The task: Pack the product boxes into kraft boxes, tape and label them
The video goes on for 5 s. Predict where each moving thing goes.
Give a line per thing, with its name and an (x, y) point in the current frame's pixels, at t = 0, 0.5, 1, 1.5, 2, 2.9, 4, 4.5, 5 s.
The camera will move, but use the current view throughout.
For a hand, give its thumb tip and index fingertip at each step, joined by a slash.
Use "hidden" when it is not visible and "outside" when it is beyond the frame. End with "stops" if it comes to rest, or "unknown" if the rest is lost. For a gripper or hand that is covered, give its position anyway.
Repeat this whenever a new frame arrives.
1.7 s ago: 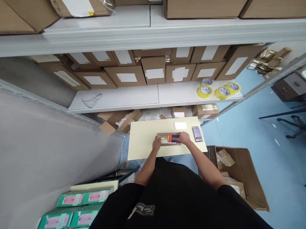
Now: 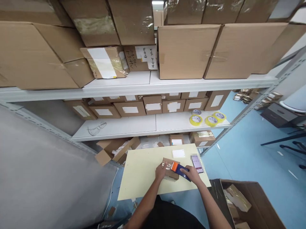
small kraft box: (171, 169) (179, 169) (164, 166) (168, 169) (175, 170) (158, 164) (157, 164) (156, 164) (156, 169)
orange and blue tape dispenser: (179, 169) (204, 175) (168, 166) (169, 167) (203, 179) (163, 163) hidden hidden hidden
left hand: (166, 161)/(166, 164) (174, 162)/(174, 164) (153, 158)/(153, 159) (162, 162)/(161, 163) (167, 162)/(166, 163) (153, 158)/(152, 157) (152, 159)/(151, 159) (152, 158)/(150, 159) (151, 161)/(150, 161)
right hand: (181, 168)/(186, 173) (206, 175)/(211, 180) (170, 165)/(172, 169) (169, 166)/(174, 167) (205, 178)/(210, 180) (164, 163)/(170, 163) unknown

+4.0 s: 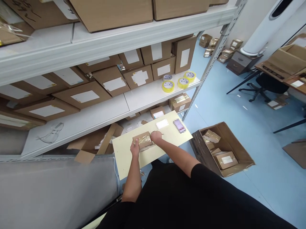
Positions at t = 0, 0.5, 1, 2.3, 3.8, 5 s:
small kraft box: (144, 141) (145, 143) (145, 147) (139, 127) (141, 129) (152, 142)
white label: (162, 124) (162, 124) (162, 124) (162, 124) (161, 123) (173, 122)
left hand: (137, 139)/(137, 139) (137, 138)/(136, 139) (137, 141)/(137, 141) (148, 141)/(144, 136) (152, 151)/(152, 140) (162, 120)/(161, 119)

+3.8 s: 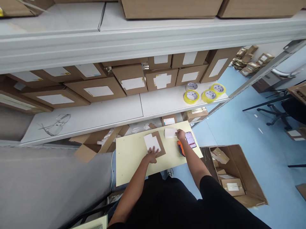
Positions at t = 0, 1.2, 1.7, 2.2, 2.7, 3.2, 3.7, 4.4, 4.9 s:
small kraft box: (154, 144) (200, 225) stops
white label: (171, 133) (190, 140) (178, 148) (163, 149) (168, 153) (177, 167) (175, 169) (177, 170) (173, 169)
left hand: (156, 164)/(158, 150) (178, 135)/(175, 133) (176, 155)/(171, 156) (165, 154)/(163, 149) (169, 156)/(163, 148) (177, 167)/(179, 163) (174, 169)/(176, 165) (176, 170)/(179, 167) (172, 168)/(174, 166)
right hand: (177, 133)/(176, 133) (198, 143)/(198, 143) (181, 146)/(180, 140) (178, 158)/(175, 157) (181, 162)/(179, 163) (179, 166)/(176, 167) (177, 170)/(174, 168) (179, 170)/(176, 169) (175, 170)/(175, 169)

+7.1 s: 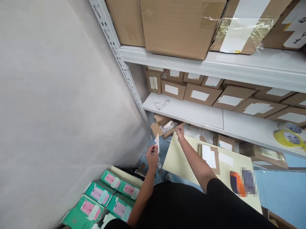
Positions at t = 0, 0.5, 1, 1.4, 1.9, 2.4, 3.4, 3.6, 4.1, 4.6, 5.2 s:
small kraft box: (209, 158) (209, 158) (209, 158) (209, 158) (207, 155) (205, 155) (199, 152) (192, 148) (200, 159) (245, 185) outside
white label: (157, 142) (192, 144) (214, 157) (215, 160) (213, 160) (212, 160) (200, 156) hidden hidden hidden hidden
left hand: (156, 146)/(157, 146) (193, 159)/(194, 155) (215, 162)/(209, 162) (212, 165)/(211, 165) (209, 165)/(209, 165) (210, 166)/(210, 166) (196, 156)/(195, 154) (196, 152)/(192, 145) (205, 164)/(203, 159) (263, 197)/(260, 188) outside
right hand: (175, 127)/(175, 127) (194, 152)/(193, 152) (220, 164)/(218, 165) (220, 168)/(222, 163) (217, 168)/(218, 164) (217, 169)/(219, 166) (202, 168)/(203, 162) (192, 167)/(193, 159) (210, 170)/(214, 166) (274, 214)/(277, 211) outside

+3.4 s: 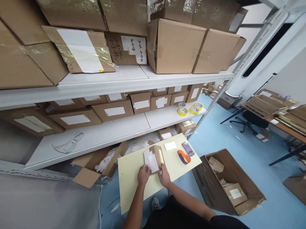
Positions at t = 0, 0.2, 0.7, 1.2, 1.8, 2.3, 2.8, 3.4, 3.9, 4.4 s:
small kraft box: (154, 159) (147, 160) (159, 164) (191, 154) (229, 167) (249, 194) stops
left hand: (150, 167)/(149, 166) (147, 164)/(142, 160) (158, 167)/(156, 164) (194, 157)/(191, 151) (244, 164)/(239, 159) (265, 166)/(259, 161) (240, 151)/(237, 147) (182, 148)/(179, 144) (170, 152)/(168, 149) (176, 159)/(175, 160)
right hand: (159, 173)/(157, 167) (151, 181)/(147, 174) (164, 168)/(166, 162) (202, 162)/(203, 157) (250, 172)/(250, 172) (291, 192)/(293, 195) (248, 156)/(247, 153) (192, 150)/(191, 146) (188, 155)/(188, 152) unknown

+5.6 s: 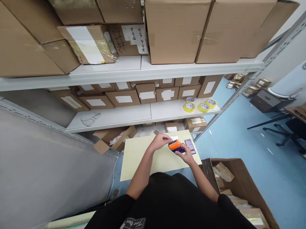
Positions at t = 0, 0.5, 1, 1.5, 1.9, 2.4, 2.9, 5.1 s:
orange and blue tape dispenser: (176, 146) (170, 144) (165, 142) (167, 142) (170, 133) (172, 115) (173, 110) hidden
left hand: (173, 140)/(172, 141) (162, 134)/(163, 138) (150, 132)/(153, 135) (153, 127)/(157, 126) (161, 126)/(164, 120) (159, 130)/(155, 120) (150, 141)/(143, 132) outside
right hand: (175, 152)/(177, 148) (166, 149)/(169, 149) (159, 148)/(161, 145) (162, 145)/(163, 144) (168, 136)/(169, 137) (174, 118)/(174, 117) (172, 113)/(173, 106) outside

